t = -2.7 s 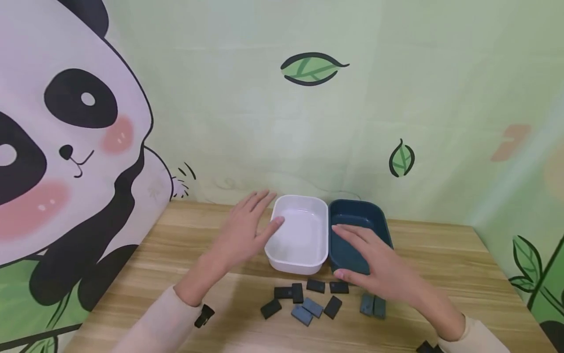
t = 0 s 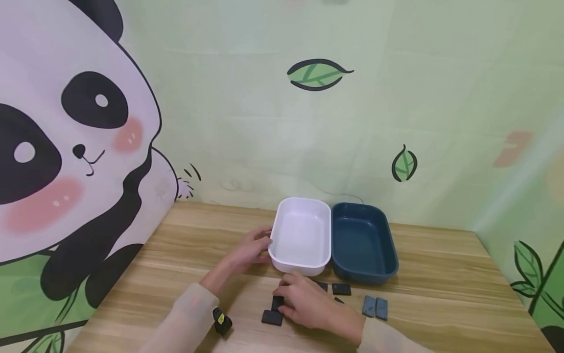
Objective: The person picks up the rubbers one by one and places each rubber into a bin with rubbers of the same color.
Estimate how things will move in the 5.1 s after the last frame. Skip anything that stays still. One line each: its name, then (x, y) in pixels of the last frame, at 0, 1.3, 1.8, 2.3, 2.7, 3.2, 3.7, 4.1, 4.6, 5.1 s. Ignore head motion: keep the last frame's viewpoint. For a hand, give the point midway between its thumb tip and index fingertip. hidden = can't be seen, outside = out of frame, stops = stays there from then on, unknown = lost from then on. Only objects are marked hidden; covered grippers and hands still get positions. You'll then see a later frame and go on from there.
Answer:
black rectangular rubber: (278, 303) (280, 265) (290, 220) (292, 221) (291, 226) stops
right hand: (274, 293) (276, 258) (287, 217) (289, 218) (289, 221) (289, 222) (286, 223) (280, 256) (266, 306) (270, 310)

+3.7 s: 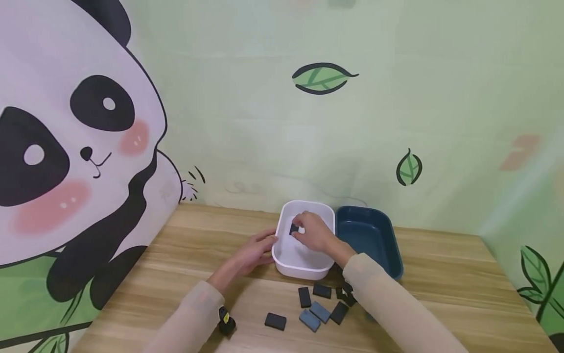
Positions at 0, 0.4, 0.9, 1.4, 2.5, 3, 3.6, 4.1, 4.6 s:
black rectangular rubber: (276, 321) (276, 321) (275, 320) (277, 323) (293, 267) (309, 228) (310, 229) (309, 232) (310, 234)
right hand: (289, 225) (284, 259) (269, 309) (274, 313) (290, 261) (306, 225) stops

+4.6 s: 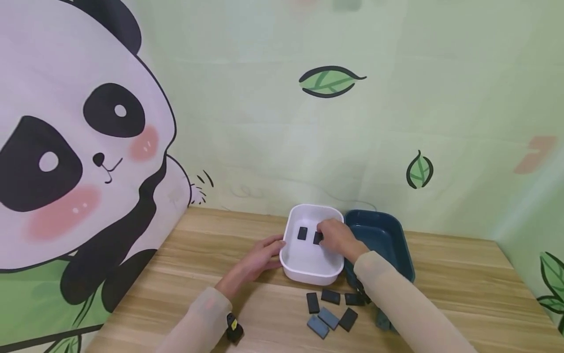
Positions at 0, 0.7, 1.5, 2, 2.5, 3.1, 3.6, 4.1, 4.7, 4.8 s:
black rectangular rubber: (313, 302) (313, 302) (313, 302) (313, 302) (313, 302) (313, 303) (312, 305) (312, 306) (304, 275) (303, 265)
right hand: (313, 232) (309, 232) (307, 291) (307, 293) (307, 292) (306, 293) (304, 295) (304, 295) (298, 269) (298, 259)

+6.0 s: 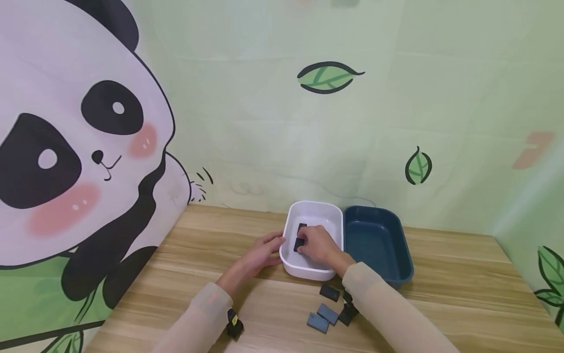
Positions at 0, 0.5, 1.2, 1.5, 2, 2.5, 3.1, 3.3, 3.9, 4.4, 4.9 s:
black rectangular rubber: (330, 292) (330, 292) (330, 292) (330, 292) (330, 292) (329, 294) (329, 298) (328, 298) (331, 298) (323, 258) (315, 244)
right hand: (294, 238) (293, 239) (298, 240) (305, 251) (316, 283) (321, 287) (322, 291) (321, 290) (323, 288) (317, 253) (308, 239)

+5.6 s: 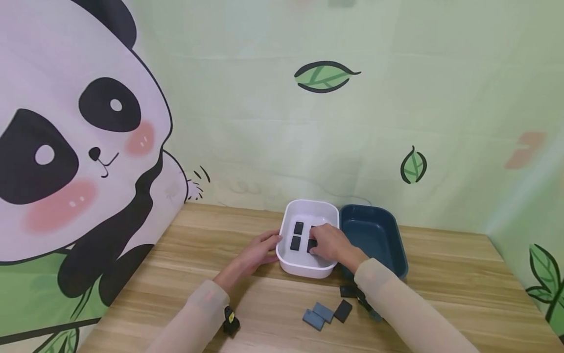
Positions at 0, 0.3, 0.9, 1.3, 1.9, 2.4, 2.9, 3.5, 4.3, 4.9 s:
black rectangular rubber: (343, 311) (343, 311) (343, 311) (343, 311) (343, 311) (343, 311) (343, 310) (342, 310) (335, 287) (303, 252)
right hand: (305, 242) (305, 241) (305, 241) (305, 238) (330, 274) (337, 304) (334, 304) (334, 303) (327, 279) (300, 246)

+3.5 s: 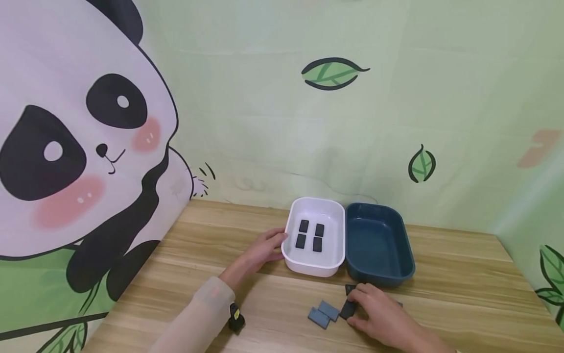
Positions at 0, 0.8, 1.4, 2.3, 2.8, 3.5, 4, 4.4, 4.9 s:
black rectangular rubber: (348, 309) (341, 287) (308, 250) (298, 255) stops
right hand: (339, 302) (333, 278) (306, 244) (296, 248) (295, 248) (297, 243) (328, 264) (349, 287) (353, 292)

